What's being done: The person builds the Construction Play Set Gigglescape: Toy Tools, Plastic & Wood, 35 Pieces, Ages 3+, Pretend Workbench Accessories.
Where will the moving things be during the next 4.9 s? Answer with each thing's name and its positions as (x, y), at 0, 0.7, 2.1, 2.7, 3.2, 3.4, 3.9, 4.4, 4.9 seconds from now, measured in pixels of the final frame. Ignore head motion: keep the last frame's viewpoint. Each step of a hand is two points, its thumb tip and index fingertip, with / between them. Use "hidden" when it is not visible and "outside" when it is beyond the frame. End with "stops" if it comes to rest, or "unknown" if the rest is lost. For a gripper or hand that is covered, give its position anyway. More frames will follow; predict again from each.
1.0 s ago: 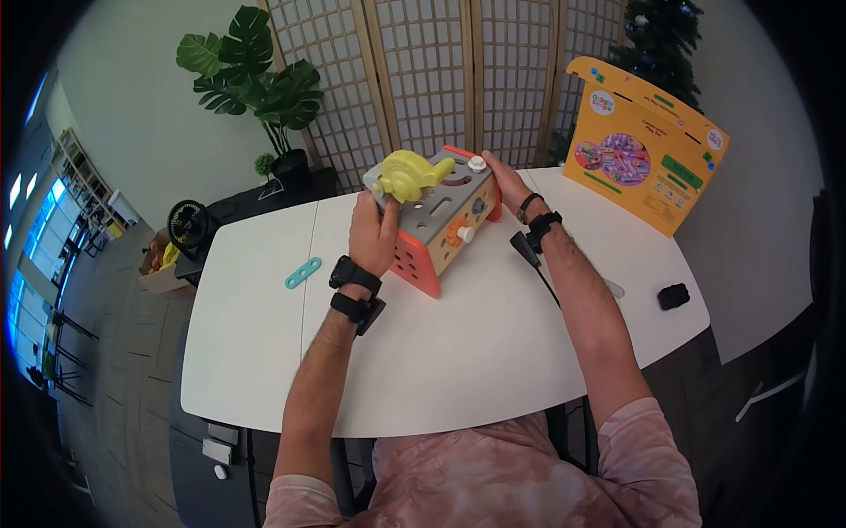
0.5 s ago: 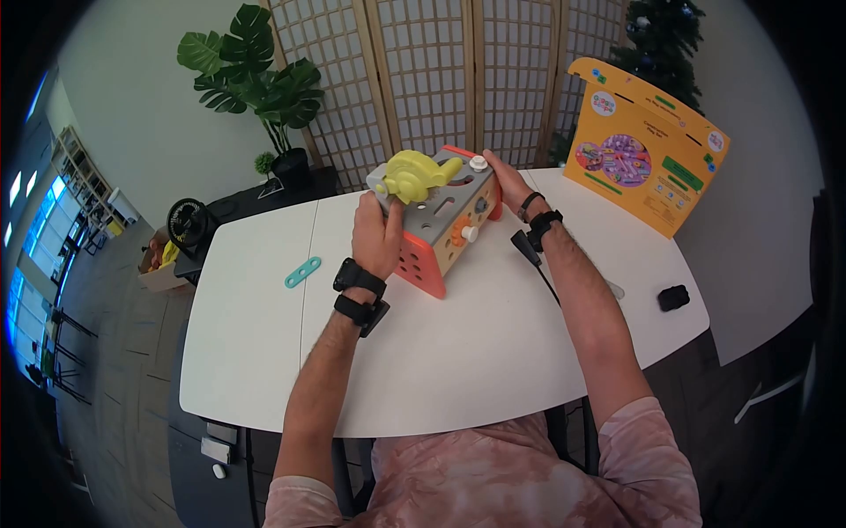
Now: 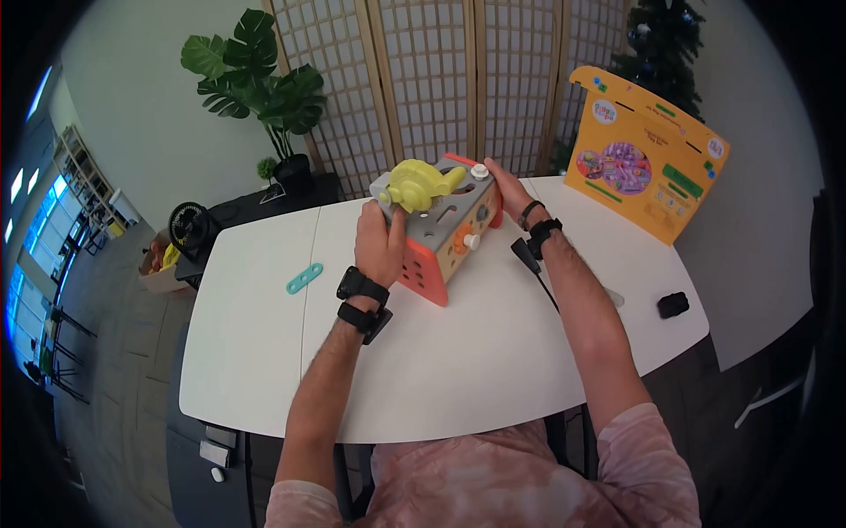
teal three-hole strip: (304, 277) (304, 277) (303, 276) (419, 232) stops
left hand: (400, 206)/(391, 210) (398, 223)/(389, 205) (300, 289)/(293, 277) (407, 250)/(411, 224) (423, 260)/(410, 218) (434, 267)/(404, 217) (418, 260)/(394, 212) (423, 260)/(398, 217) (425, 261)/(398, 219)
right hand: (488, 152)/(475, 166) (488, 154)/(472, 170) (537, 196)/(525, 192) (450, 241)/(443, 215) (453, 237)/(447, 217) (451, 237)/(445, 218) (442, 230)/(436, 214) stops

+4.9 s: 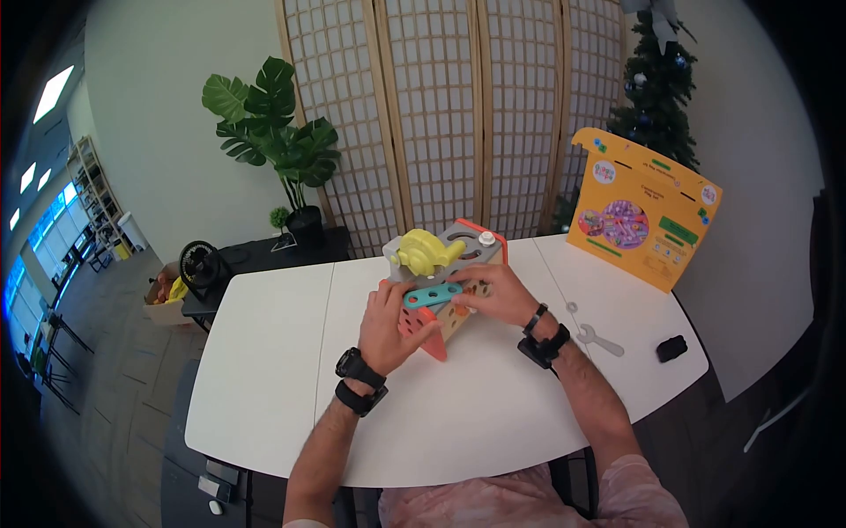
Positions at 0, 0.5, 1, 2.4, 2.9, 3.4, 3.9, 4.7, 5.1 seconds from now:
small gray toy nut: (572, 308) (572, 308) hidden (472, 334) stops
gray toy wrench: (600, 341) (600, 341) (600, 341) (600, 341) (600, 341) (564, 331) (537, 323) (488, 318) (485, 316)
left hand: (438, 324)/(414, 285) (438, 324)/(414, 285) (438, 324)/(413, 285) (394, 398)/(383, 392) (395, 395)/(382, 376) stops
right hand: (457, 298)/(454, 278) (456, 300)/(452, 279) (520, 273)/(513, 261) (489, 344)/(476, 333) (501, 342)/(486, 329) (587, 340)/(580, 327) (549, 319)/(552, 304) (498, 325)/(498, 309) (496, 322)/(493, 306)

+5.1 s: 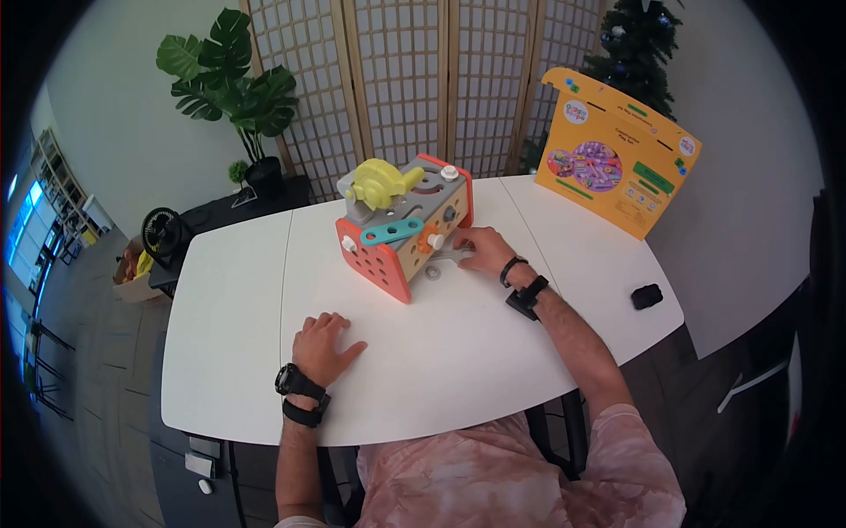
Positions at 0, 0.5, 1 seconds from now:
right hand: (462, 262)/(458, 245) (482, 256)/(478, 234) (471, 264)/(455, 256)

